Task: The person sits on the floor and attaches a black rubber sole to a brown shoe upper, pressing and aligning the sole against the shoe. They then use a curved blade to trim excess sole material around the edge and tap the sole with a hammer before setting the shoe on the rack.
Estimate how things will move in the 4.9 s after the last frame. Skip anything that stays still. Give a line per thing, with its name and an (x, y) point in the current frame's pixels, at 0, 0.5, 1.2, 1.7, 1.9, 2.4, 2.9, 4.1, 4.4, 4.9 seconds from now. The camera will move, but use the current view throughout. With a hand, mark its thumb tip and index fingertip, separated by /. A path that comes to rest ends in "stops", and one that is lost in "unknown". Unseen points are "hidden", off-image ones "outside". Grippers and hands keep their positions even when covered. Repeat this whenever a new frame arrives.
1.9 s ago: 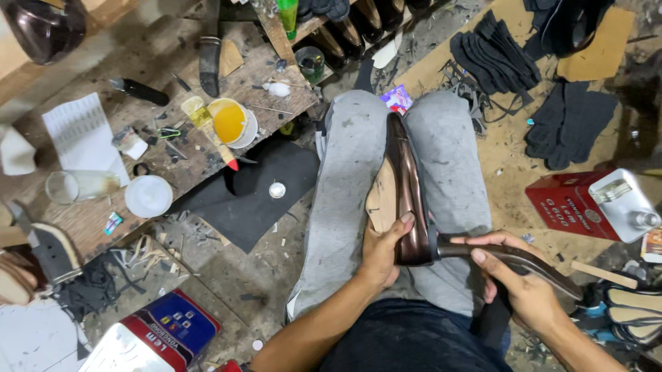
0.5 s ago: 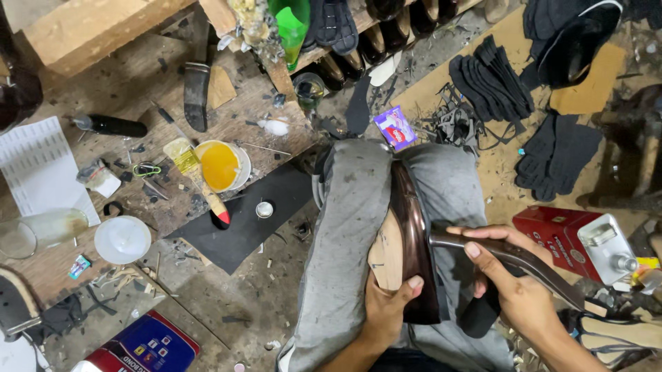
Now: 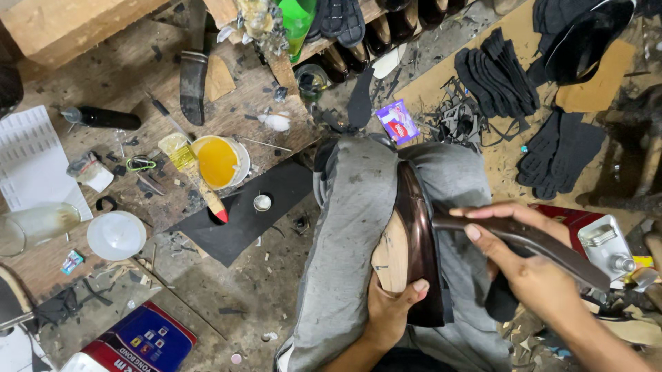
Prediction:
glossy brown shoe with black sole on a wooden last: (412, 248) (410, 243) (408, 250) (416, 191) (410, 176) (404, 172) (407, 174) (411, 176) (409, 177) (406, 171)
hammer with curved metal head and black handle: (515, 258) (522, 225) (521, 256) (495, 272) outside outside (484, 236) (421, 227) (595, 336) (536, 366)
left hand: (419, 284)/(403, 259) (416, 277)/(401, 254) (416, 279)/(402, 251) (339, 169)/(343, 157) (334, 145)/(340, 150) (331, 144)/(333, 146) (336, 145)/(336, 146) (323, 143)/(341, 144) (315, 146)/(344, 143) (308, 143)/(335, 140)
right hand: (472, 232)/(472, 218) (457, 210)/(457, 200) (492, 221)/(501, 211) (465, 288)/(476, 282) outside (618, 342)/(610, 323) (460, 251)/(459, 256) (402, 234)/(408, 224) (467, 301)/(460, 287) (475, 319)/(461, 302)

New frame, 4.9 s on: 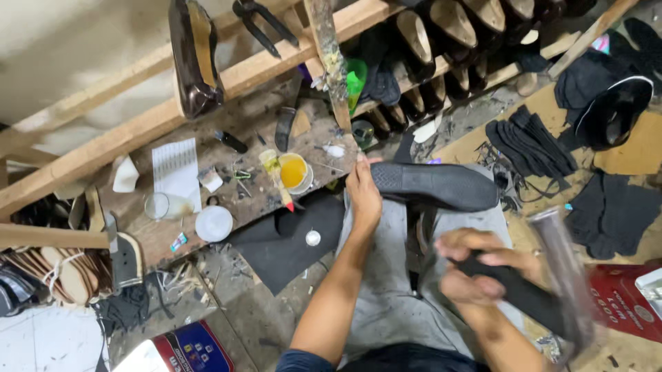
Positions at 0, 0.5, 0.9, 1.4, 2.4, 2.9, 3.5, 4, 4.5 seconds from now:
glossy brown shoe with black sole on a wooden last: (432, 186) (436, 185) (420, 186) (420, 188) hidden hidden (416, 191) (449, 188) (447, 189)
hammer with curved metal head and black handle: (528, 295) (412, 210) (475, 236) (463, 237) hidden hidden (434, 231) (544, 232) (507, 228)
right hand: (475, 258)/(464, 248) (401, 221)/(398, 213) (470, 244)/(474, 236) (449, 252)/(443, 237) (498, 206)/(508, 202) outside (435, 237)/(445, 223) (511, 238)/(514, 234) (488, 235)/(490, 240)

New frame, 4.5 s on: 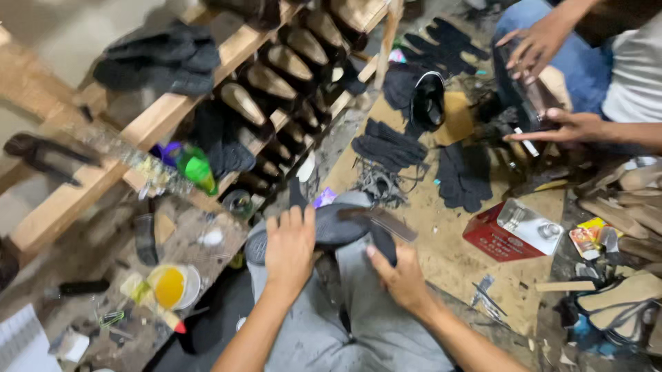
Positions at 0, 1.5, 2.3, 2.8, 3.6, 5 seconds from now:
hammer with curved metal head and black handle: (382, 238) (378, 253) (381, 247) (367, 238) (404, 223) (361, 253)
left hand: (317, 246)/(311, 210) (317, 256)/(306, 209) (317, 254)/(307, 211) (309, 240)/(305, 210) (315, 255)/(303, 216) (234, 229)/(243, 225)
right hand: (370, 252)/(376, 254) (365, 262)/(369, 252) (366, 256)/(375, 242) (368, 245)/(373, 238) (396, 237)/(396, 255) (358, 266)/(365, 264)

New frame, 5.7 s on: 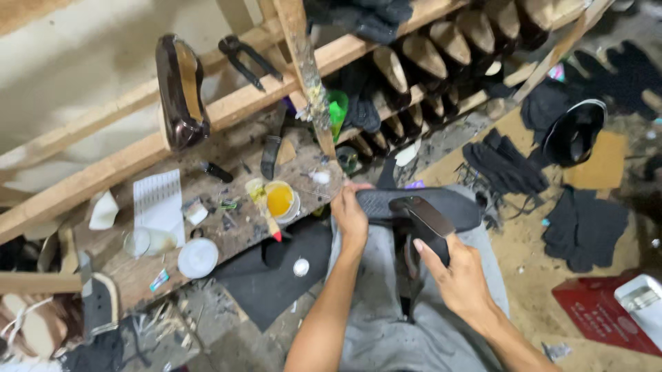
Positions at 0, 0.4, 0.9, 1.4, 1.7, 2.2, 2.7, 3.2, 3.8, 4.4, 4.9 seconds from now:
glossy brown shoe with black sole on a wooden last: (418, 208) (418, 210) (415, 209) (413, 212) (412, 212) (409, 213) (408, 213) (426, 239) (416, 230) (412, 231) (451, 211)
hammer with curved metal head and black handle: (429, 232) (418, 230) (484, 260) (526, 252) (564, 251) (583, 278) (499, 273) outside stops
left hand: (346, 183)/(367, 190) (342, 184)/(366, 186) (340, 187)/(366, 189) (338, 188)/(363, 190) (336, 187)/(363, 190) (335, 187)/(361, 190) (340, 185)/(358, 193) (348, 213)/(366, 183) (350, 192)/(388, 191) (427, 258)/(411, 192) (392, 233)/(362, 192)
right hand: (420, 247)/(434, 258) (410, 243)/(414, 240) (447, 254)/(447, 245) (501, 263)/(492, 282) (538, 258)/(529, 278) (539, 281)/(529, 283) (481, 289)/(483, 288) (492, 302)/(521, 270) (427, 259)/(448, 208) (418, 291)/(434, 209) (472, 227)/(492, 193)

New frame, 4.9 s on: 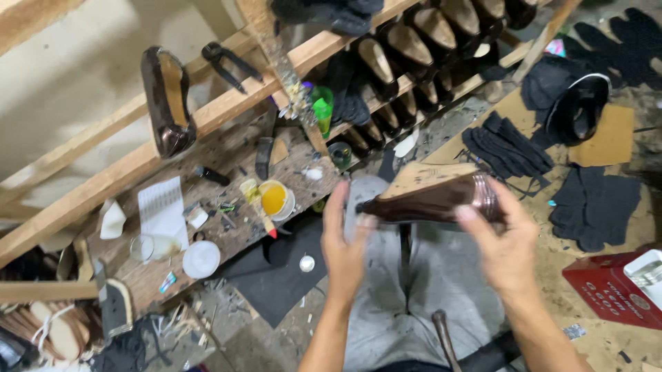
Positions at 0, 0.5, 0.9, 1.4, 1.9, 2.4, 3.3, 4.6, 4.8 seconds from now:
glossy brown shoe with black sole on a wooden last: (432, 196) (446, 200) (448, 204) (410, 210) (387, 222) (421, 203) (410, 200) (406, 210) (406, 211)
left hand: (376, 222)/(345, 184) (347, 217)/(342, 199) (358, 222)/(348, 203) (392, 238)/(370, 201) (392, 247)/(375, 218) (373, 224)/(334, 187) (327, 216)/(323, 187) (336, 226)/(336, 202) (336, 229)/(336, 204)
right hand: (453, 210)/(474, 176) (526, 208)/(512, 172) (538, 205)/(516, 185) (481, 191)/(455, 184) (389, 271)/(388, 208) (457, 216)/(449, 193) (528, 195)/(493, 186) (505, 197)/(483, 181) (503, 196)/(482, 181)

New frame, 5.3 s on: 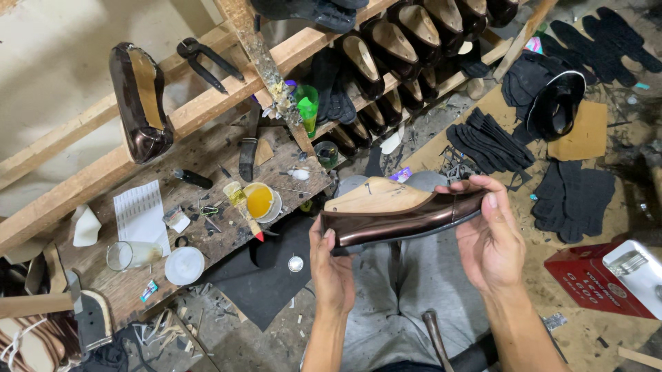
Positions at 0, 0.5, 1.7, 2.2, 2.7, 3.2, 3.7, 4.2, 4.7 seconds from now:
glossy brown shoe with black sole on a wooden last: (397, 215) (403, 286) (392, 288) (378, 293) (363, 285) (364, 282) (376, 285) (396, 291) (403, 300)
thin metal rod: (294, 190) (294, 190) (294, 190) (294, 190) (294, 190) (284, 178) (328, 169) (421, 239) (428, 252)
left hand: (329, 235)/(326, 210) (385, 248)/(387, 222) (385, 214)/(399, 230) (362, 211)/(381, 232) (346, 216)/(363, 232) (347, 214)/(364, 231) (362, 209)/(377, 225) (396, 202)/(409, 224) (404, 209)/(418, 234)
right hand: (492, 196)/(473, 181) (417, 230)/(408, 212) (416, 260)/(417, 246) (369, 173)/(368, 164) (288, 187)/(281, 179) (287, 186)/(282, 174) (342, 178)/(328, 163) (432, 242)/(430, 233) (437, 255)/(436, 248)

